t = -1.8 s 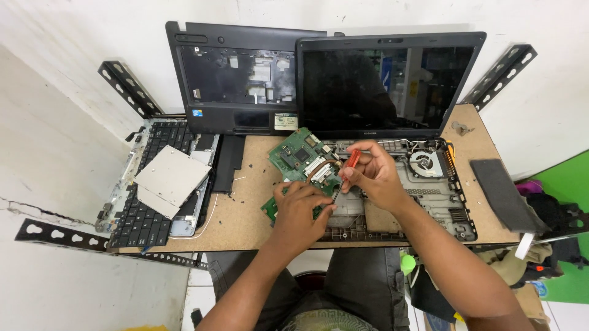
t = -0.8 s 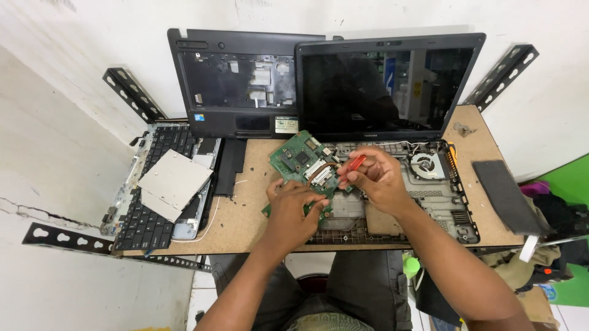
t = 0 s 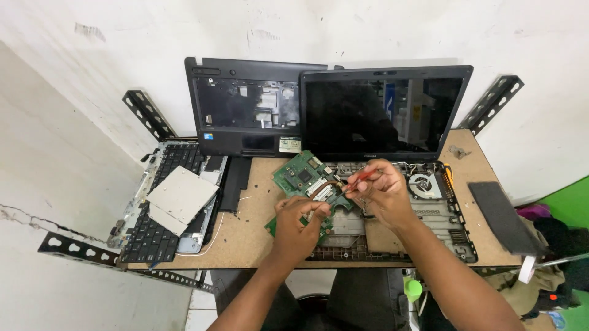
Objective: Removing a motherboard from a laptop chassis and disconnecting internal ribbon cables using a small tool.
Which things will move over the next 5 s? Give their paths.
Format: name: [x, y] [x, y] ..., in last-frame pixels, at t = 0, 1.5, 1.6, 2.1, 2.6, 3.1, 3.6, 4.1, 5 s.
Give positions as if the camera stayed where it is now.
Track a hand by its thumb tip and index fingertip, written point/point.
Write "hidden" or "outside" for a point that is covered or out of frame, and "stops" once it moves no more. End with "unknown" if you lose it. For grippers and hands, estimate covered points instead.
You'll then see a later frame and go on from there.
red-handled screwdriver: [356, 182] [358, 179] [357, 179] [359, 177] [365, 174] [361, 172] [356, 178] [350, 179] [305, 191]
left hand: [324, 204]/[331, 209] [327, 202]/[333, 207] [328, 202]/[332, 207] [317, 200]/[317, 191] [239, 210]/[250, 199] [160, 232]/[189, 222] [244, 200]/[261, 198] [313, 220]/[306, 203] [309, 222]/[288, 194]
right hand: [359, 184]/[366, 168] [356, 184]/[360, 167] [356, 184]/[360, 167] [357, 180]/[361, 164] [360, 176]/[367, 163] [356, 177]/[361, 164] [349, 181]/[357, 166] [343, 183]/[350, 165] [302, 193]/[302, 173]

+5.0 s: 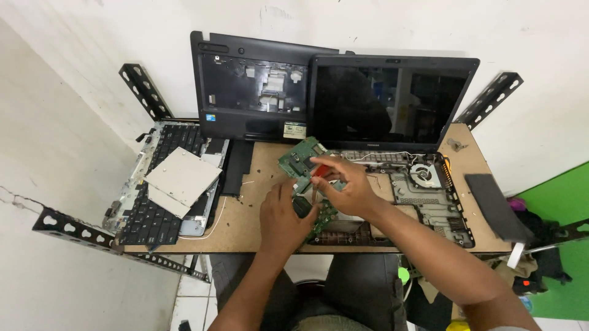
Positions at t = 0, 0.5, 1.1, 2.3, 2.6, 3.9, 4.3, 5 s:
red-handled screwdriver: [316, 177] [312, 178] [308, 180] [308, 181] [309, 179] [307, 185] [303, 185] [300, 185]
left hand: [316, 208]/[296, 179] [311, 203]/[296, 185] [300, 196]/[298, 194] [299, 197]/[299, 194] [299, 196]/[299, 191] [306, 200]/[305, 195] stops
right hand: [313, 178]/[313, 158] [309, 179]/[308, 159] [305, 182]/[304, 161] [303, 184]/[304, 166] [300, 182]/[309, 168] [300, 190]/[298, 173] [303, 191]/[295, 174] [303, 191]/[294, 176]

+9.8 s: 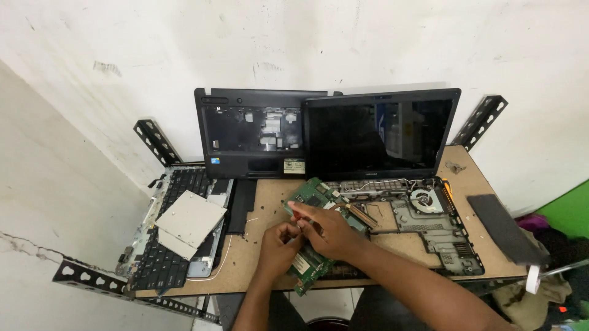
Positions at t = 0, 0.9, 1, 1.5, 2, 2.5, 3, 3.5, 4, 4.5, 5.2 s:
right hand: [301, 224]/[292, 203] [300, 224]/[295, 205] [298, 226]/[294, 206] [299, 222]/[295, 200] [306, 214]/[297, 196] [305, 218]/[300, 198] [302, 218]/[296, 199] [299, 223]/[297, 203] [299, 226]/[299, 206] [296, 229]/[295, 210] [296, 227]/[301, 212]

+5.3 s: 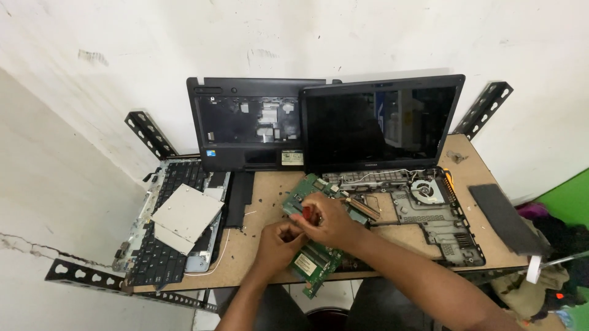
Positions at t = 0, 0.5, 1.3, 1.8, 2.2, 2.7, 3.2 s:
left hand: [308, 234]/[304, 240] [310, 232]/[308, 228] [308, 235]/[305, 241] [301, 250]/[296, 233] [282, 271]/[278, 262] [278, 188]/[279, 185] [292, 169]/[297, 171]
right hand: [294, 220]/[300, 209] [313, 216]/[293, 210] [301, 217]/[291, 207] [298, 219]/[294, 208] [298, 219]/[295, 210] [300, 212]/[299, 205] [302, 208]/[300, 204]

